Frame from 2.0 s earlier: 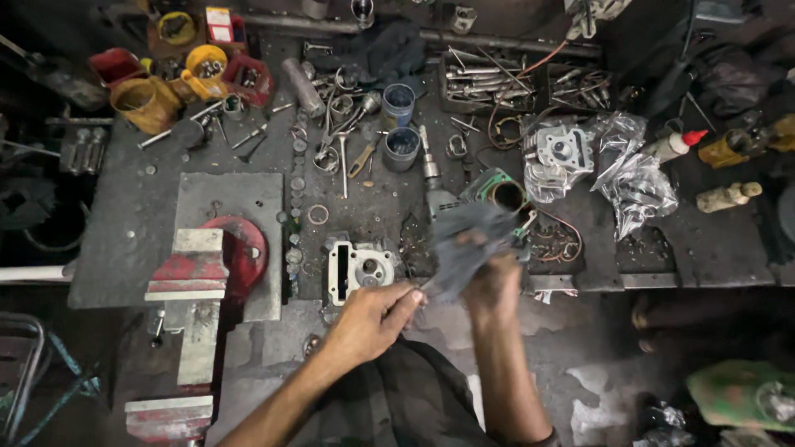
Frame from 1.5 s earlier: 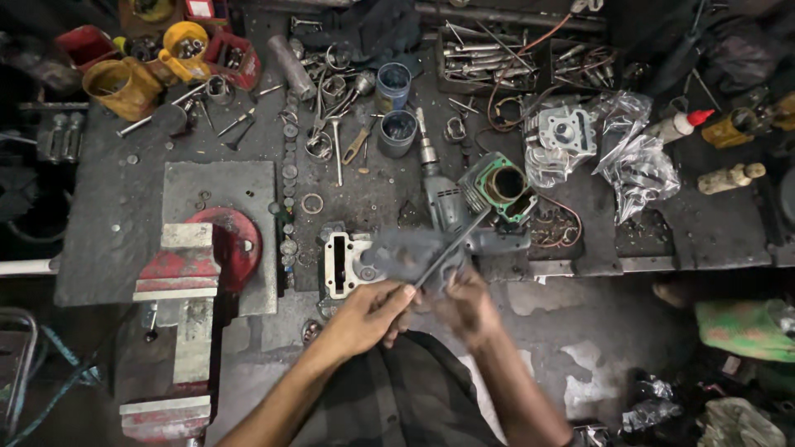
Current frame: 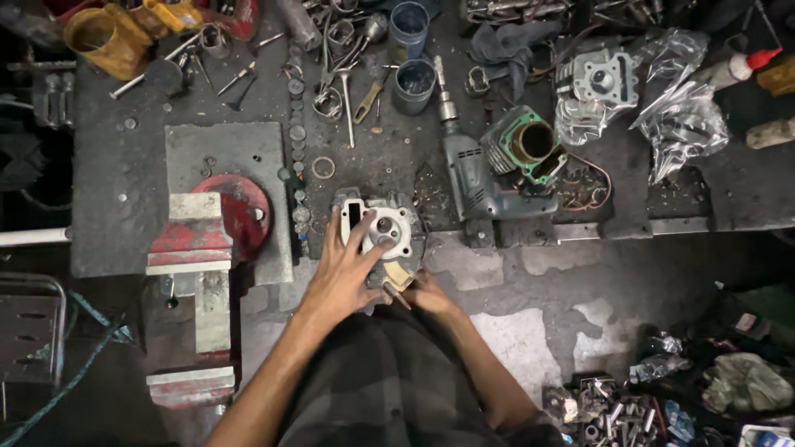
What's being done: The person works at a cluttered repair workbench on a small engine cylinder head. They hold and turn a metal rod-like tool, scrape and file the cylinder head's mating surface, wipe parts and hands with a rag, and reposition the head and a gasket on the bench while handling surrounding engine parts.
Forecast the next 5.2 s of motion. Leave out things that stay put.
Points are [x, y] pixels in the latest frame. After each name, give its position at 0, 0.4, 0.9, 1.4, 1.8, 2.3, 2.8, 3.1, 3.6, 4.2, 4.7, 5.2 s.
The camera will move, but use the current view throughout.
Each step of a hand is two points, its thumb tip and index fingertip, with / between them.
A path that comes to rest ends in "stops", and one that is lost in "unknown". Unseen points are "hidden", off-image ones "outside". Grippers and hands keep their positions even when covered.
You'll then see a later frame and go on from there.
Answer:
engine cylinder head with tan port: [378, 238] [386, 233] [378, 247] [377, 252] [377, 248] [375, 246] [365, 256] [351, 260] [346, 263] [358, 257] [376, 249] [388, 237]
left hand: [385, 299]/[391, 239] [402, 292]/[397, 237] [387, 307]/[393, 248] [376, 311]/[394, 247] [370, 307]/[394, 250] [371, 308]/[395, 250] [392, 264]/[368, 203] [372, 266]/[359, 206] [361, 274]/[352, 207] [378, 264]/[363, 203] [384, 217]/[381, 186] [383, 302]/[344, 246]
right hand: [396, 291]/[399, 266] [409, 267]/[396, 255] [376, 258]/[360, 251] [367, 250]/[352, 244] [363, 252]/[347, 247] [358, 252]/[344, 248] [349, 259]/[332, 257] [349, 275]/[333, 275] [349, 276]/[334, 276] [357, 279]/[345, 283] [384, 282]/[373, 267] [387, 268]/[376, 251]

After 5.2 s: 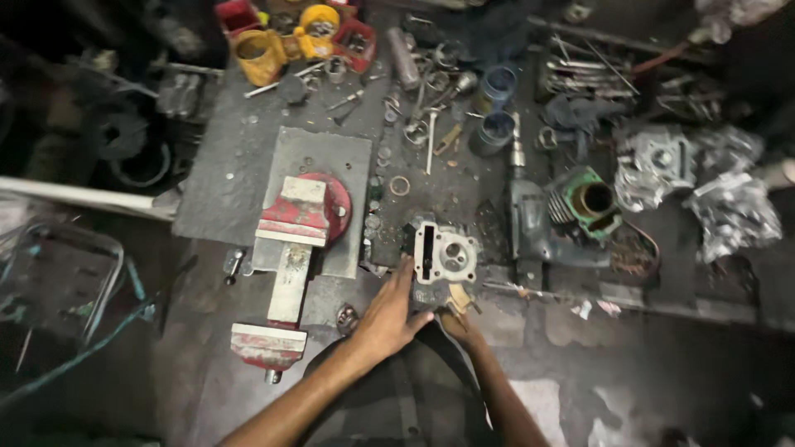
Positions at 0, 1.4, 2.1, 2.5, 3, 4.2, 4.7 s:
left hand: [432, 315]/[407, 256] [432, 275]/[423, 222] [435, 276]/[428, 223] [452, 256]/[440, 207] [425, 320]/[397, 263] [412, 320]/[388, 285] [378, 371]/[370, 353]
right hand: [430, 291]/[423, 274] [412, 273]/[395, 258] [411, 281]/[395, 265] [428, 294]/[412, 278] [477, 302]/[475, 290] [463, 317]/[477, 288] [400, 359]/[392, 351]

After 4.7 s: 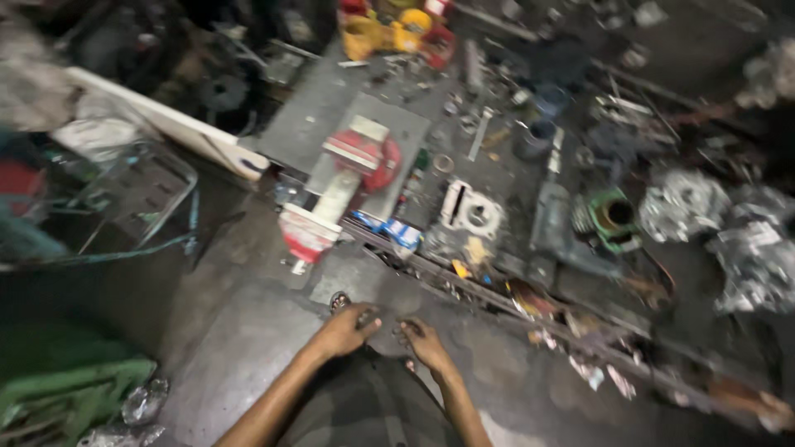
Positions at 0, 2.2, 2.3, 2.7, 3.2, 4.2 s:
left hand: [378, 324]/[374, 310] [264, 162]/[299, 173] [264, 167]/[298, 176] [230, 174]/[272, 172] [249, 195]/[278, 174] [493, 273]/[496, 221]

